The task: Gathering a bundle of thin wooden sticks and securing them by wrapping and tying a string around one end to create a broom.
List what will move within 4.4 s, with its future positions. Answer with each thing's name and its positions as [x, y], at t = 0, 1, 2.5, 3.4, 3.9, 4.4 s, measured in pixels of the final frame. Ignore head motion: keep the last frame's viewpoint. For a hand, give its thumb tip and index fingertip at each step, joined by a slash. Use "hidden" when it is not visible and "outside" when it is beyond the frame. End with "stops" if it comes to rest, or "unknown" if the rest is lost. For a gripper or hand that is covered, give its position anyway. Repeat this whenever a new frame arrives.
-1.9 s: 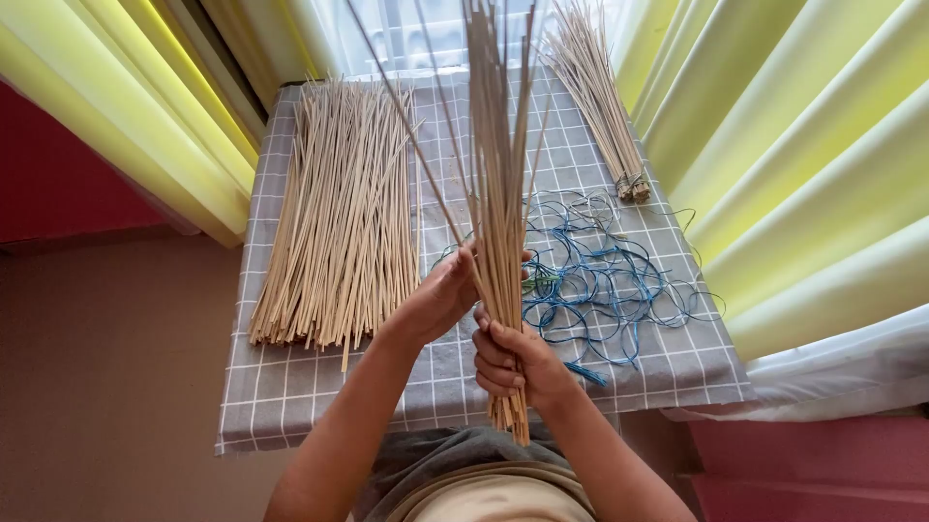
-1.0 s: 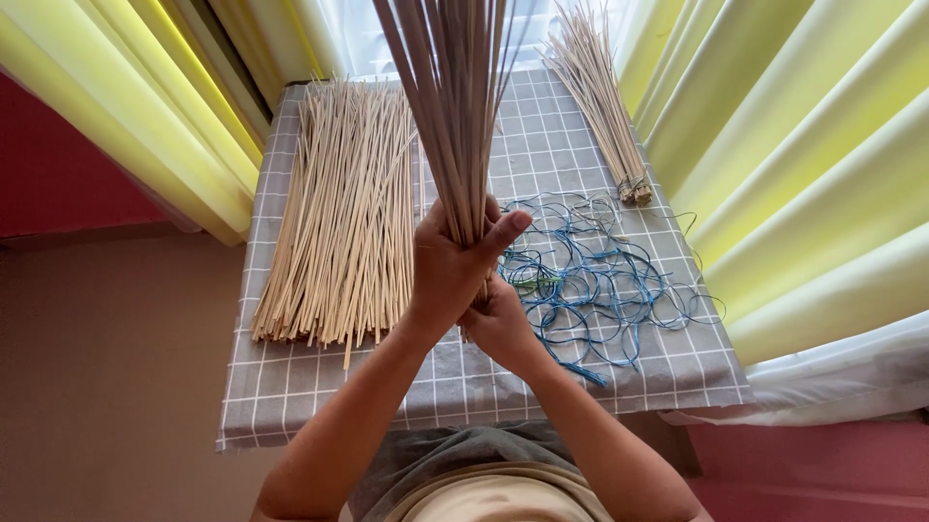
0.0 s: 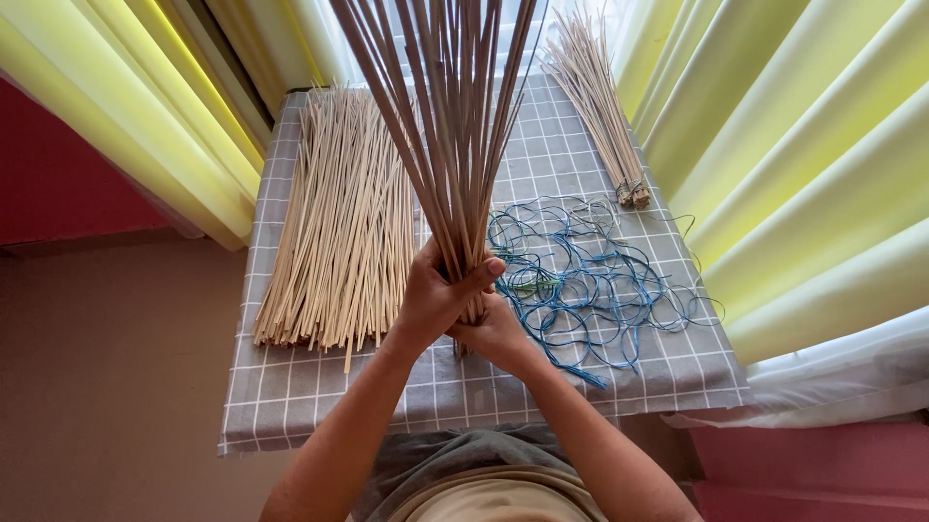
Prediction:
bundle of thin wooden sticks: [456, 167] [450, 156] [460, 166] [469, 160] [460, 156] [472, 154]
left hand: [501, 264]/[483, 246] [498, 242]/[488, 232] [510, 269]/[494, 273] [513, 257]/[498, 272] [506, 259]/[493, 277] [510, 262]/[494, 285]
right hand: [442, 325]/[443, 311] [449, 305]/[457, 301] [452, 333]/[473, 302] [457, 336]/[475, 323] [457, 334]/[471, 328] [457, 336]/[467, 331]

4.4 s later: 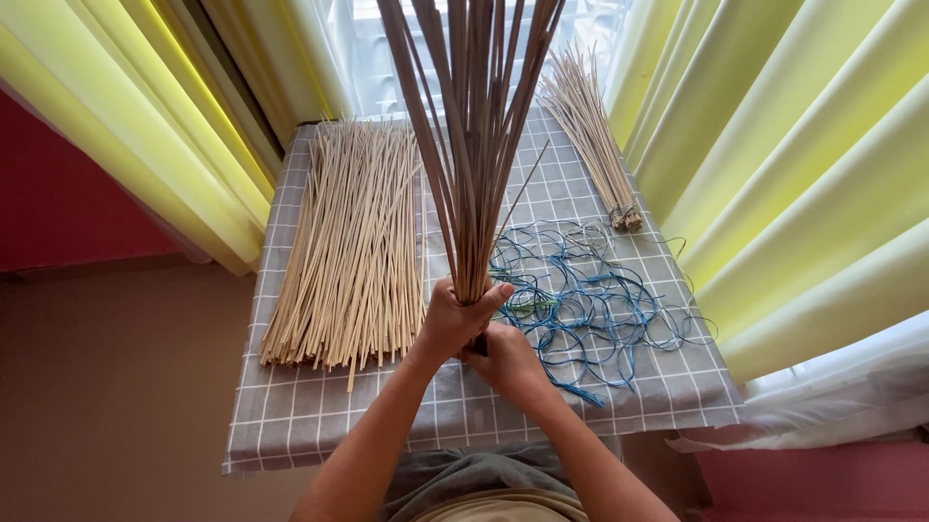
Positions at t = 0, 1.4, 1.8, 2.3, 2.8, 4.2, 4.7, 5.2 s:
bundle of thin wooden sticks: [472, 181] [490, 194] [493, 194] [368, 211] [304, 276] [302, 326] [296, 289] [298, 295]
left hand: [508, 282]/[493, 304] [425, 360]/[408, 333] [413, 325]/[397, 303] [512, 340]/[548, 335] [482, 370]/[485, 357] [475, 371]/[481, 321] [486, 342]/[505, 321] [482, 346]/[491, 331]
right hand: [458, 354]/[468, 350] [500, 333]/[513, 368] [501, 336]/[514, 367] [474, 388]/[499, 399] [475, 406]/[497, 413] [501, 368]/[508, 365] [491, 376]/[504, 375] [479, 373]/[499, 376]

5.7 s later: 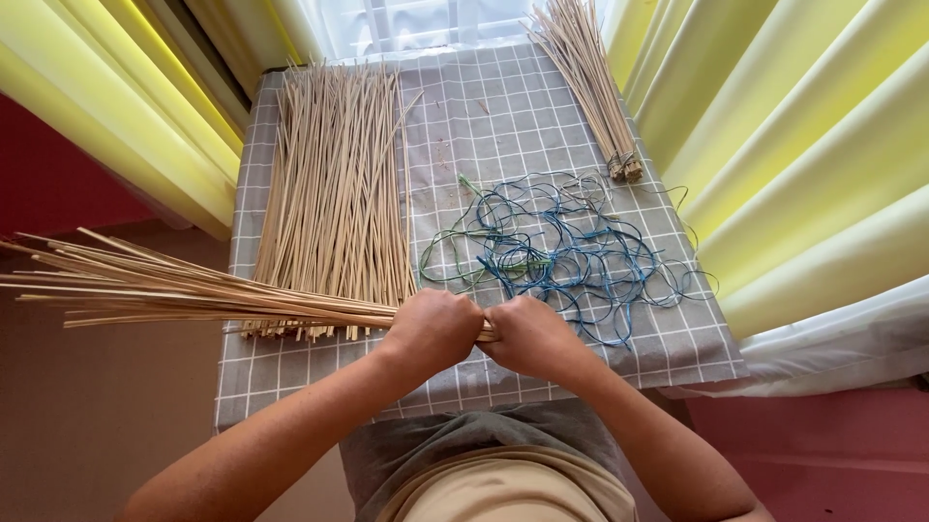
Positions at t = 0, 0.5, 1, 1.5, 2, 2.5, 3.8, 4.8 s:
bundle of thin wooden sticks: [261, 302] [256, 329] [263, 333] [262, 350] [252, 363] [252, 366] [247, 378] [244, 373]
pale green string: [633, 202] [633, 202] [633, 202] [633, 202] [633, 202] [633, 202] [632, 198] [565, 147]
left hand: [462, 333]/[455, 341] [447, 309]/[444, 317] [455, 311]/[451, 315] [477, 341]/[469, 346] [461, 362]/[452, 358] [457, 361]/[449, 355] [460, 360]/[449, 355] [424, 299]/[413, 323]
right hand: [480, 346]/[484, 336] [513, 305]/[498, 274] [506, 284]/[488, 274] [491, 277]/[470, 260] [583, 223]/[566, 225] [668, 189]/[678, 170] [640, 198]/[649, 189] [565, 131]/[571, 118]

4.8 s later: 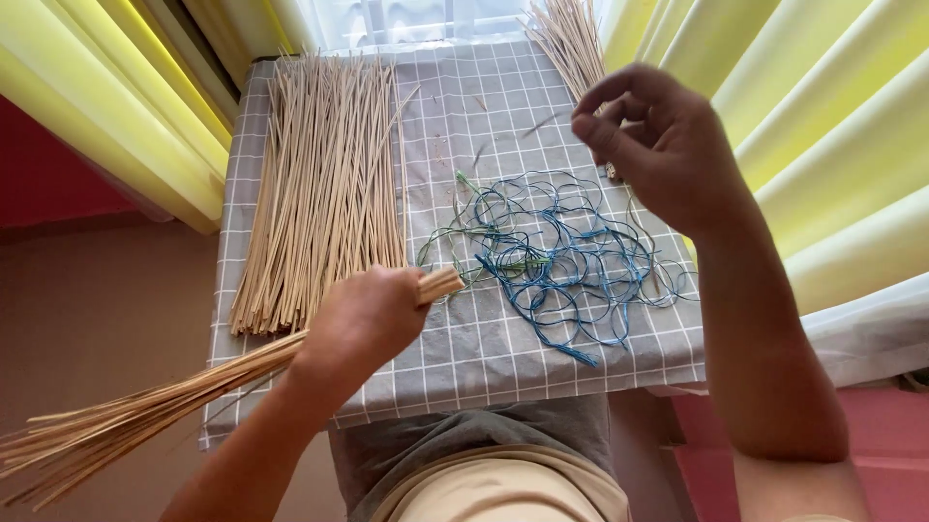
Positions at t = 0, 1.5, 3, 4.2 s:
bundle of thin wooden sticks: [239, 373] [240, 337] [253, 325] [253, 339]
pale green string: [592, 145] [689, 163] [423, 307] [520, 302]
left hand: [426, 298]/[414, 322] [428, 283]/[408, 300] [436, 239]/[433, 253] [493, 325]/[437, 312]
right hand: [578, 129]/[584, 116] [715, 78]/[716, 89] [432, 342]/[432, 342] [554, 266]/[522, 262]

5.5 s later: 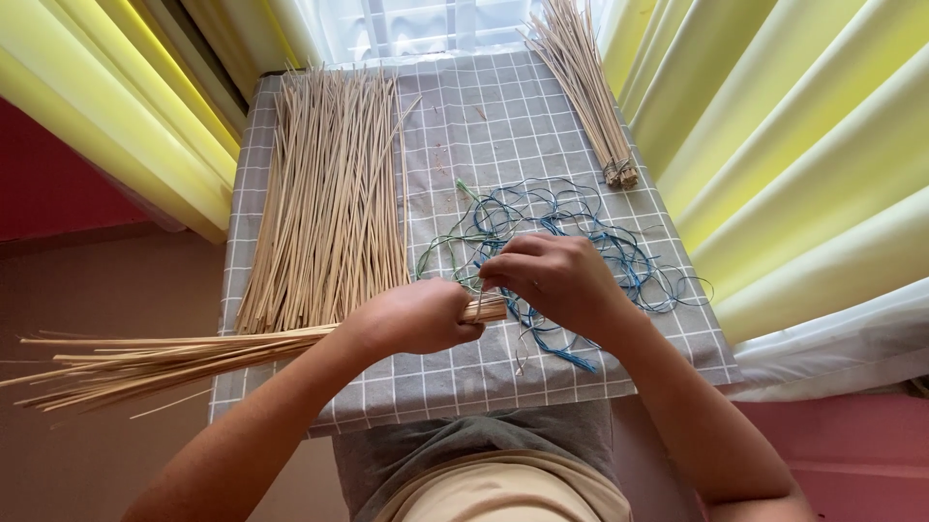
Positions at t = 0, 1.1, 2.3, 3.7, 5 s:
bundle of thin wooden sticks: [261, 349] [253, 340] [293, 369] [277, 345] [261, 323]
pale green string: [485, 302] [482, 301] [503, 348] [506, 305] [480, 267]
left hand: [478, 336]/[453, 339] [471, 327]/[460, 327] [511, 395]/[483, 389] [495, 323]/[491, 330] [464, 283]/[455, 291]
right hand: [491, 271]/[481, 273] [486, 278]/[479, 276] [485, 246]/[477, 238] [499, 285]/[501, 280] [492, 315]/[490, 307]

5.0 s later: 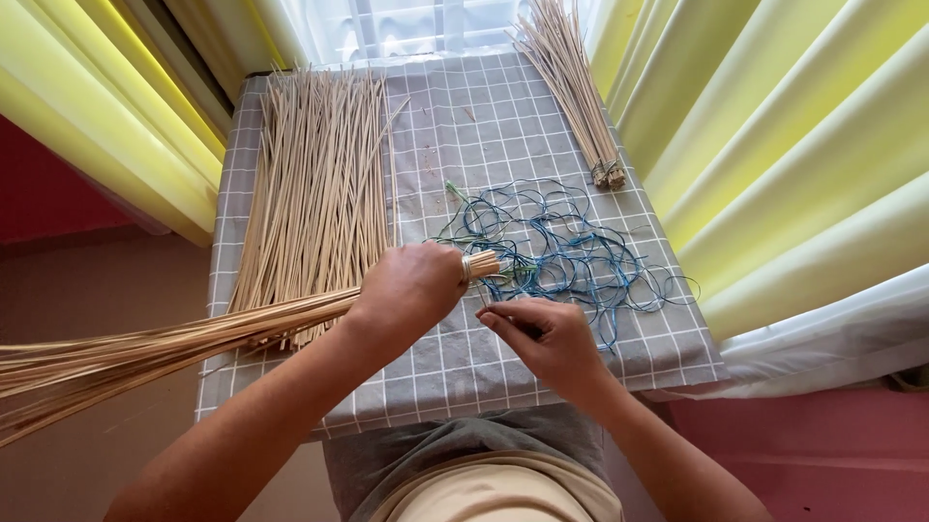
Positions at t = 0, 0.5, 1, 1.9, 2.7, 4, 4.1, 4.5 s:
bundle of thin wooden sticks: [247, 328] [255, 344] [237, 324] [239, 322] [242, 347] [214, 322] [215, 320] [207, 318]
pale green string: [469, 270] [493, 304] [466, 273] [465, 271] [467, 285] [431, 244] [430, 244] [429, 267]
left hand: [454, 285]/[445, 294] [480, 320]/[469, 327] [446, 283]/[440, 292] [452, 282]/[442, 292] [456, 300]/[447, 315] [418, 257]/[406, 266] [419, 256]/[406, 266] [415, 278]/[405, 284]
right hand: [482, 317]/[479, 310] [492, 276]/[486, 271] [483, 307]/[479, 302] [487, 304]/[484, 299] [470, 282]/[463, 273] [451, 286]/[444, 276] [450, 278]/[446, 272] [439, 243]/[435, 244]

